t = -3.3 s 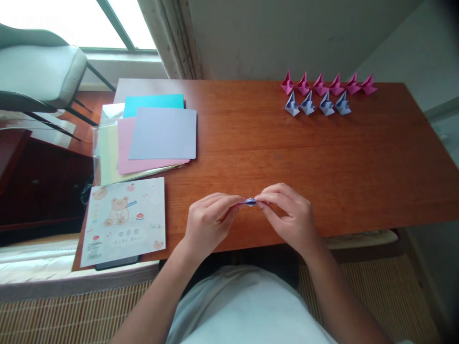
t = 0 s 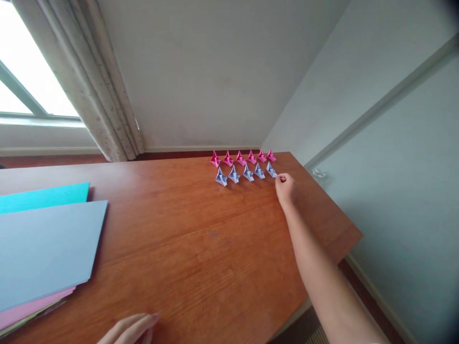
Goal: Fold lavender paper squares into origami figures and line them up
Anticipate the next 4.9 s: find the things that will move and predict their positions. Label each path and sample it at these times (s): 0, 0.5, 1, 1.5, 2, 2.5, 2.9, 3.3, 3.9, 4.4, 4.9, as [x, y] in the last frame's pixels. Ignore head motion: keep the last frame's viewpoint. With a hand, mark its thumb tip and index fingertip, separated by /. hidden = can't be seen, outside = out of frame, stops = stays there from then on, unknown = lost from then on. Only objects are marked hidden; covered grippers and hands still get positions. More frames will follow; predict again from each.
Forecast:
lavender paper square: [43, 253] [43, 253] [43, 253] [43, 253] [27, 261] [19, 268] outside [147, 224] [187, 304] [182, 314] [167, 330]
right hand: [276, 175]/[281, 172] [276, 177]/[275, 178] [279, 175]/[276, 175] [101, 278]/[74, 267] [92, 271]/[88, 280] [80, 283]/[80, 295] [68, 269]/[59, 275] [209, 219]/[210, 220] [219, 252]/[221, 256] [217, 257]/[217, 259] [235, 327]/[231, 333]

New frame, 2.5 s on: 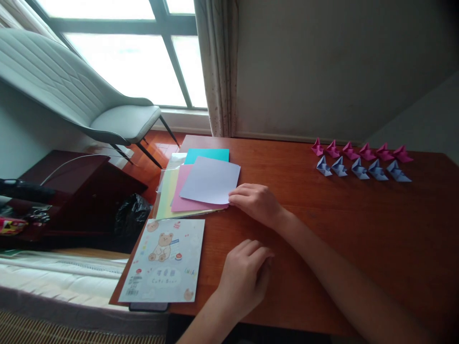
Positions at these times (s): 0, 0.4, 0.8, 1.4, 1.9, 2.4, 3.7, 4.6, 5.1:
lavender paper square: [211, 181] [212, 179] [283, 177] [288, 246] [289, 249] [289, 248] [291, 246] [291, 246] [299, 253]
left hand: [263, 260]/[275, 262] [263, 260]/[275, 262] [264, 257]/[276, 254] [269, 269]/[283, 267] [272, 276]/[287, 274] [251, 262]/[249, 237] [317, 311]/[315, 270] [317, 302]/[314, 264] [290, 267]/[282, 225]
right hand: [233, 200]/[231, 206] [241, 187]/[235, 189] [344, 188]/[340, 190] [321, 224]/[320, 229] [319, 227]/[316, 229] [349, 282]/[349, 281] [327, 247]/[323, 242] [320, 245]/[322, 250] [338, 257]/[337, 259]

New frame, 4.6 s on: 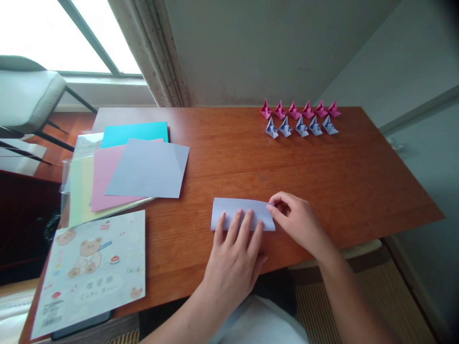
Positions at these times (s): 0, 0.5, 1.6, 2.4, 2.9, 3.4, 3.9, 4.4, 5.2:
lavender paper square: [242, 214] [246, 219] [248, 230] [249, 231] [252, 233] [253, 233] [252, 234] [250, 232] [245, 222]
left hand: [266, 254]/[263, 224] [236, 235]/[218, 198] [223, 223]/[219, 224] [225, 225]/[219, 227] [227, 225]/[221, 232] [228, 227]/[222, 229] [227, 226]/[222, 231] [223, 223]/[220, 224] [220, 216]/[218, 219]
right hand: [268, 206]/[269, 209] [278, 212]/[278, 214] [280, 216]/[280, 215] [281, 215]/[279, 216] [282, 215]/[282, 214] [283, 216]/[283, 214] [282, 216]/[283, 214] [279, 213]/[279, 216] [270, 204]/[270, 208]

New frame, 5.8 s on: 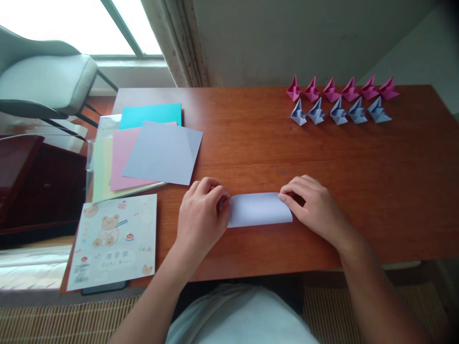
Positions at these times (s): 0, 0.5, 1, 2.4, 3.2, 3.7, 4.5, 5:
left hand: [225, 199]/[229, 201] [226, 197]/[229, 199] [227, 198]/[227, 199] [248, 206]/[248, 211] [253, 245]/[256, 215] [244, 273]/[255, 217] [241, 276]/[257, 218] [242, 279]/[259, 221]
right hand: [281, 194]/[284, 200] [282, 195]/[284, 202] [281, 195]/[284, 201] [263, 195]/[260, 202] [280, 230]/[259, 215] [276, 238]/[259, 218] [292, 247]/[266, 223] [282, 247]/[266, 221]

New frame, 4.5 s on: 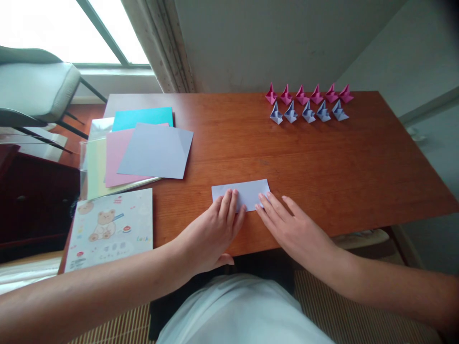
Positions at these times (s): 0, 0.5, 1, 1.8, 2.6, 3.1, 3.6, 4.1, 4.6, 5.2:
lavender paper square: [242, 196] [241, 195] [242, 196] [241, 195] [241, 195] [241, 194] [243, 189] [246, 203] [260, 196] [245, 221]
left hand: [234, 259]/[245, 205] [236, 262]/[247, 207] [224, 268]/[238, 213] [245, 251]/[233, 213] [240, 216]/[243, 206] [237, 212]/[243, 208] [231, 188]/[232, 188] [236, 200]/[236, 202] [237, 208]/[236, 217] [239, 205]/[235, 215]
right hand: [277, 226]/[254, 209] [268, 227]/[253, 206] [264, 229]/[252, 208] [258, 230]/[246, 211] [261, 212]/[251, 202] [262, 207]/[255, 205] [281, 182]/[256, 189] [258, 191]/[257, 199] [275, 181]/[270, 189] [257, 202]/[256, 212]

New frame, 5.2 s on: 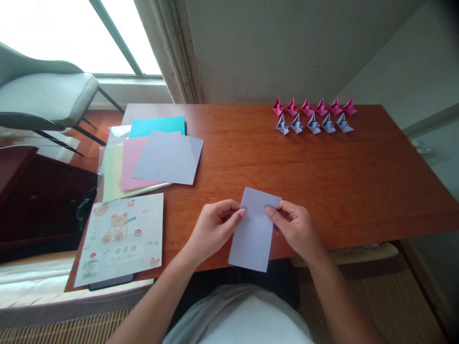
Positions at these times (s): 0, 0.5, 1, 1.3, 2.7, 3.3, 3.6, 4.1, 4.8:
lavender paper square: [254, 228] [248, 246] [252, 237] [253, 235] [257, 213] [254, 218] [253, 218] [254, 226] [255, 238]
left hand: [248, 212]/[244, 222] [243, 206]/[239, 217] [246, 225]/[243, 238] [244, 218]/[247, 223] [235, 206]/[243, 214] [243, 211]/[238, 215] [243, 211]/[237, 216] [246, 215]/[242, 222] [256, 223]/[250, 227]
right hand: [265, 209]/[264, 220] [256, 223]/[257, 233] [267, 210]/[262, 217] [260, 219]/[256, 225] [258, 223]/[255, 218] [255, 225]/[252, 223] [254, 227]/[249, 223] [262, 222]/[258, 208] [259, 223]/[259, 226]

